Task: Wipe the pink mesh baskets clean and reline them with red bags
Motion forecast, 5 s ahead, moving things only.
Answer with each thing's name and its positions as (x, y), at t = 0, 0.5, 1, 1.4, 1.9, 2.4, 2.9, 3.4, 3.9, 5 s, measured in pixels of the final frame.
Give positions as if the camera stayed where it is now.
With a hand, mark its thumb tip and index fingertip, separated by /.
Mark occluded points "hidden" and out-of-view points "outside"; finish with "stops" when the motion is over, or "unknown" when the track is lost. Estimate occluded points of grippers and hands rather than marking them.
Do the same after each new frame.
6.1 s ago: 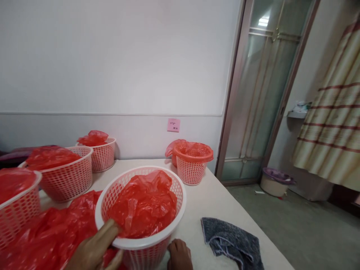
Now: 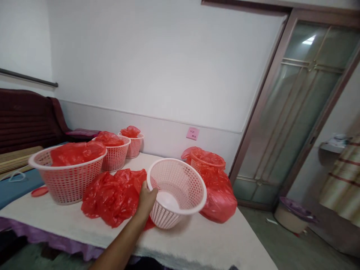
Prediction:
pink mesh basket: (175, 193) (189, 228) (194, 234) (191, 227) (180, 218) (171, 211) (188, 220) (179, 219) (170, 194) hidden
grey cleaning cloth: hidden (229, 208) (180, 197) (214, 198) (213, 205) (215, 218) (222, 195) (221, 195) (196, 238) (193, 226)
left hand: (157, 183)/(156, 180) (174, 232)/(173, 211) (170, 234)/(169, 211) (164, 233)/(162, 212) unknown

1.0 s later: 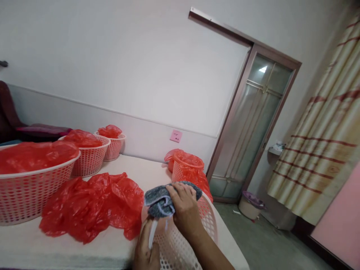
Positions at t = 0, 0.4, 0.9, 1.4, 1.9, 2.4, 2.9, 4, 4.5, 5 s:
pink mesh basket: (179, 234) (175, 228) (164, 221) (156, 215) (173, 221) (164, 221) (154, 198) hidden (184, 234) (179, 233)
grey cleaning cloth: (166, 200) (196, 197) (195, 204) (197, 216) (203, 194) (202, 194) (180, 238) (178, 227) (157, 257) (153, 255)
left hand: (155, 239)/(154, 215) (148, 239)/(146, 217) unknown
right hand: (174, 198)/(166, 187) (203, 201)/(200, 185) (203, 209)/(201, 190) (199, 212)/(201, 202) (204, 203)/(205, 191) (203, 201)/(206, 189) (177, 227)/(177, 218) (179, 226)/(176, 217) (152, 234)/(148, 216) unknown

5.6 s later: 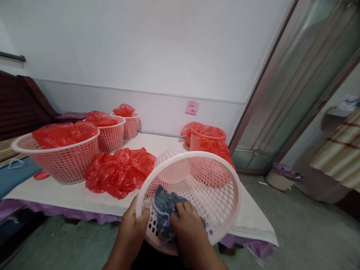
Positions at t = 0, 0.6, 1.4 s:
pink mesh basket: (187, 197) (191, 210) (194, 197)
grey cleaning cloth: (168, 212) (161, 227) (169, 201)
left hand: (149, 202)/(150, 189) (157, 180)/(156, 176) (174, 220)/(172, 213)
right hand: (174, 219)/(172, 219) (164, 254)/(160, 229) (176, 222)/(167, 202)

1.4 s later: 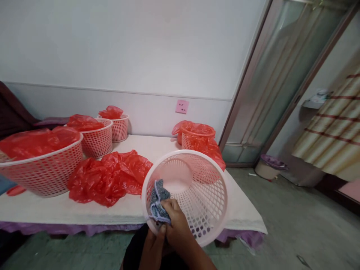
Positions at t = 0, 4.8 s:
grey cleaning cloth: (159, 204) (181, 208)
right hand: (166, 225)/(157, 205) (175, 199)/(175, 192)

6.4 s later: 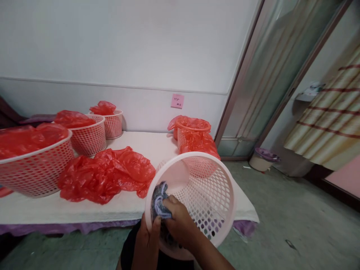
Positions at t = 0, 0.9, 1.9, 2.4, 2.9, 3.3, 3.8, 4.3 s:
pink mesh basket: (190, 202) (194, 203) (192, 204) (203, 212) (204, 215) (199, 212) (197, 209) (188, 208)
grey cleaning cloth: (161, 204) (184, 226) (170, 214) (176, 204) (181, 198) (171, 199) (171, 215) (170, 228)
left hand: (157, 214)/(154, 202) (156, 187)/(157, 182) (153, 221)/(153, 214) (164, 230)/(163, 220) (160, 228)/(160, 217) (157, 220)/(157, 213) (155, 208)/(156, 199) (153, 185)/(158, 179)
right hand: (164, 212)/(159, 214) (179, 239)/(182, 241) (168, 235)/(158, 223) unknown

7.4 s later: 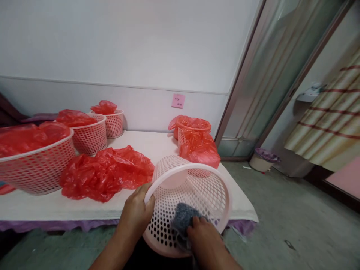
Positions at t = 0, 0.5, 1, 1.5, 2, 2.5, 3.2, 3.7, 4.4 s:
pink mesh basket: (186, 204) (181, 199) (183, 196) (201, 214) (203, 218) (199, 215) (195, 213) (188, 205) (179, 194)
grey cleaning cloth: (186, 221) (184, 222) (159, 215) (163, 215) (167, 214) (170, 213) (175, 224) (182, 227) (177, 221)
left hand: (152, 194)/(157, 186) (156, 176)/(156, 176) (151, 208)/(154, 205) (156, 225)/(158, 215) (154, 224)/(157, 209) (154, 208)/(158, 201) (154, 191)/(160, 180) (157, 173)/(164, 168) (155, 168)/(160, 164)
right hand: (192, 237)/(186, 241) (180, 240)/(176, 231) (165, 240)/(155, 229) unknown

